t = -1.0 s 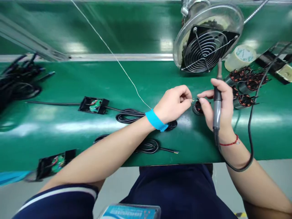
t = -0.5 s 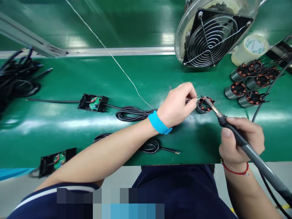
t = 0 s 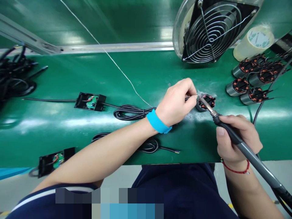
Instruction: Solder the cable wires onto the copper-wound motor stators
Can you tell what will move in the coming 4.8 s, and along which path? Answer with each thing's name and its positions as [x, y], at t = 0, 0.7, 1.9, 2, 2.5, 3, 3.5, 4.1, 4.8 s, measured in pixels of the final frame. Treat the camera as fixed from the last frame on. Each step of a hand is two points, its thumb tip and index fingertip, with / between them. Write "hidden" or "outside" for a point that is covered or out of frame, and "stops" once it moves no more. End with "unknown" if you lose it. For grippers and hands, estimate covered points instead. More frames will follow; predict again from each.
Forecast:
soldering iron: [242, 146] [242, 130] [217, 103] [219, 106] [221, 106] [221, 102] [240, 143] [234, 147] [234, 141]
left hand: [191, 96]/[192, 100] [192, 96]/[192, 99] [196, 95]/[194, 97] [197, 96]/[197, 99] [195, 99]/[195, 101] [191, 98]/[191, 101] [193, 100]/[194, 104] stops
right hand: [215, 127]/[218, 117] [215, 113]/[232, 88] [200, 102]/[208, 80] [200, 101]/[209, 79] [202, 99]/[209, 78] [203, 100]/[212, 78] [218, 125]/[234, 109] [213, 131]/[216, 122] [213, 125]/[224, 112]

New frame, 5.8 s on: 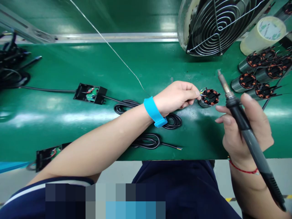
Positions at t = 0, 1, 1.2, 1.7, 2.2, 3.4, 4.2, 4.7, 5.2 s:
soldering iron: [246, 131] [226, 100] [224, 101] [222, 98] [226, 103] [224, 106] [232, 102] [228, 109] [233, 109]
copper-wound motor stator: [209, 98] [205, 99] [201, 103] [201, 103] [202, 104] [203, 113] stops
coiled black cable with control box: [127, 106] [126, 107] [124, 107] [123, 105] [122, 105] [123, 105] [122, 106] [117, 106] [112, 106]
right hand: [220, 117]/[247, 98] [206, 100]/[209, 82] [203, 102]/[206, 80] [199, 104]/[207, 78] [202, 101]/[213, 79] [204, 100]/[204, 80] [208, 94]/[219, 73] [206, 102]/[212, 85] [207, 102]/[222, 80]

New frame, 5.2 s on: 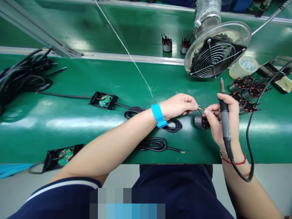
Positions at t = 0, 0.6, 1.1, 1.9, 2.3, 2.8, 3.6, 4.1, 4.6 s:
soldering iron: [224, 119] [221, 116] [215, 114] [222, 120] [222, 116] [227, 115] [260, 129] [239, 111] [211, 120]
copper-wound motor stator: [202, 121] [201, 119] [199, 118] [171, 73] stops
coiled black cable with control box: [135, 113] [136, 113] [135, 112] [140, 101] stops
copper-wound motor stator: [167, 44] [167, 44] [167, 44] [137, 35] hidden hidden [229, 102] [232, 100] [201, 113]
copper-wound motor stator: [185, 47] [185, 47] [185, 47] [185, 47] [185, 47] [150, 32] [236, 102] stops
left hand: [197, 108]/[195, 110] [197, 109]/[195, 110] [196, 107]/[195, 110] [144, 47]/[146, 46] [144, 47]/[139, 42] [149, 48]/[145, 46] [219, 109]/[212, 109] [202, 102]/[202, 107] [197, 100]/[187, 107]
right hand: [205, 112]/[215, 97] [203, 112]/[210, 95] [202, 112]/[206, 98] [210, 112]/[214, 101] [214, 108]/[216, 98] [217, 108]/[223, 97] [244, 115]/[267, 106] [232, 104]/[234, 95] [203, 118]/[202, 107]

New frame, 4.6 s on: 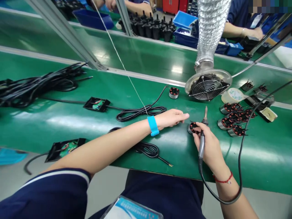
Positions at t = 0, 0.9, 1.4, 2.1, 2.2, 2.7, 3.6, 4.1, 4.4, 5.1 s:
soldering iron: [203, 137] [202, 135] [202, 134] [205, 134] [206, 133] [216, 136] [216, 144] [213, 142] [215, 143] [216, 153]
coiled black cable with control box: [145, 149] [145, 149] [145, 149] [145, 149] [145, 149] [127, 138] [143, 133] [145, 133] [142, 130] [141, 122]
left hand: [192, 117]/[183, 122] [191, 119]/[187, 124] [191, 121]/[190, 123] [179, 139]/[182, 138] [167, 156]/[172, 150] [161, 156]/[159, 159] [190, 141]/[188, 140] [193, 134]/[188, 137] [195, 137]/[192, 140] [185, 120]/[187, 124]
right hand: [196, 134]/[196, 124] [191, 134]/[194, 123] [191, 134]/[193, 123] [194, 135]/[198, 121] [195, 136]/[199, 121] [205, 132]/[210, 122] [195, 138]/[204, 124] [195, 138]/[206, 126] [195, 138]/[207, 126] [204, 141]/[210, 132]

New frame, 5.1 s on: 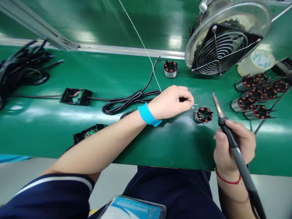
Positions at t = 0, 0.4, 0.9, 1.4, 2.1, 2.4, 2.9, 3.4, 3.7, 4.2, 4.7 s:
soldering iron: [235, 149] [229, 152] [227, 153] [230, 151] [226, 122] [213, 114] [221, 112] [209, 112] [224, 109] [220, 113] [239, 139]
coiled black cable with control box: [127, 114] [129, 113] [131, 113] [131, 113] [129, 114] [128, 115] [127, 116] [127, 117] [125, 117] [125, 118] [123, 119]
left hand: [189, 104]/[191, 109] [189, 105]/[189, 110] [188, 103]/[190, 108] [189, 104]/[190, 107] [190, 102]/[191, 107] [191, 103]/[193, 106] [194, 102]/[194, 103] [194, 103]/[194, 104] [195, 102]/[194, 104] [195, 106]/[194, 110] [189, 105]/[190, 108]
right hand: [216, 132]/[226, 120] [212, 138]/[215, 127] [209, 137]/[212, 125] [213, 135]/[221, 121] [208, 114]/[208, 94] [201, 108]/[199, 93] [205, 107]/[215, 90] [199, 107]/[204, 91] [205, 104]/[219, 86] [201, 107]/[210, 91] [220, 124]/[231, 107]

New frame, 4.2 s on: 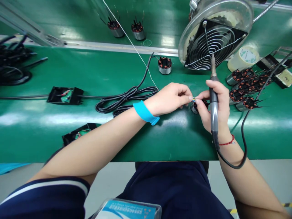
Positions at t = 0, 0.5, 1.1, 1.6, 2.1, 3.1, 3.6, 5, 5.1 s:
soldering iron: [214, 103] [232, 125] [227, 145] [224, 143] [223, 144] [210, 99] [209, 103] [226, 144] [228, 149]
left hand: [190, 100]/[189, 103] [185, 99]/[186, 102] [183, 102]/[184, 104] [183, 101]/[184, 103] [183, 100]/[184, 103] [184, 98]/[187, 97] [188, 99]/[189, 100] [186, 100]/[187, 105] [186, 100]/[187, 105]
right hand: [196, 100]/[204, 83] [215, 113]/[223, 97] [205, 132]/[209, 118] [203, 131]/[207, 119] [203, 130]/[206, 119] [196, 101]/[201, 81] [194, 104]/[199, 86] [207, 129]/[218, 115] [206, 134]/[214, 121]

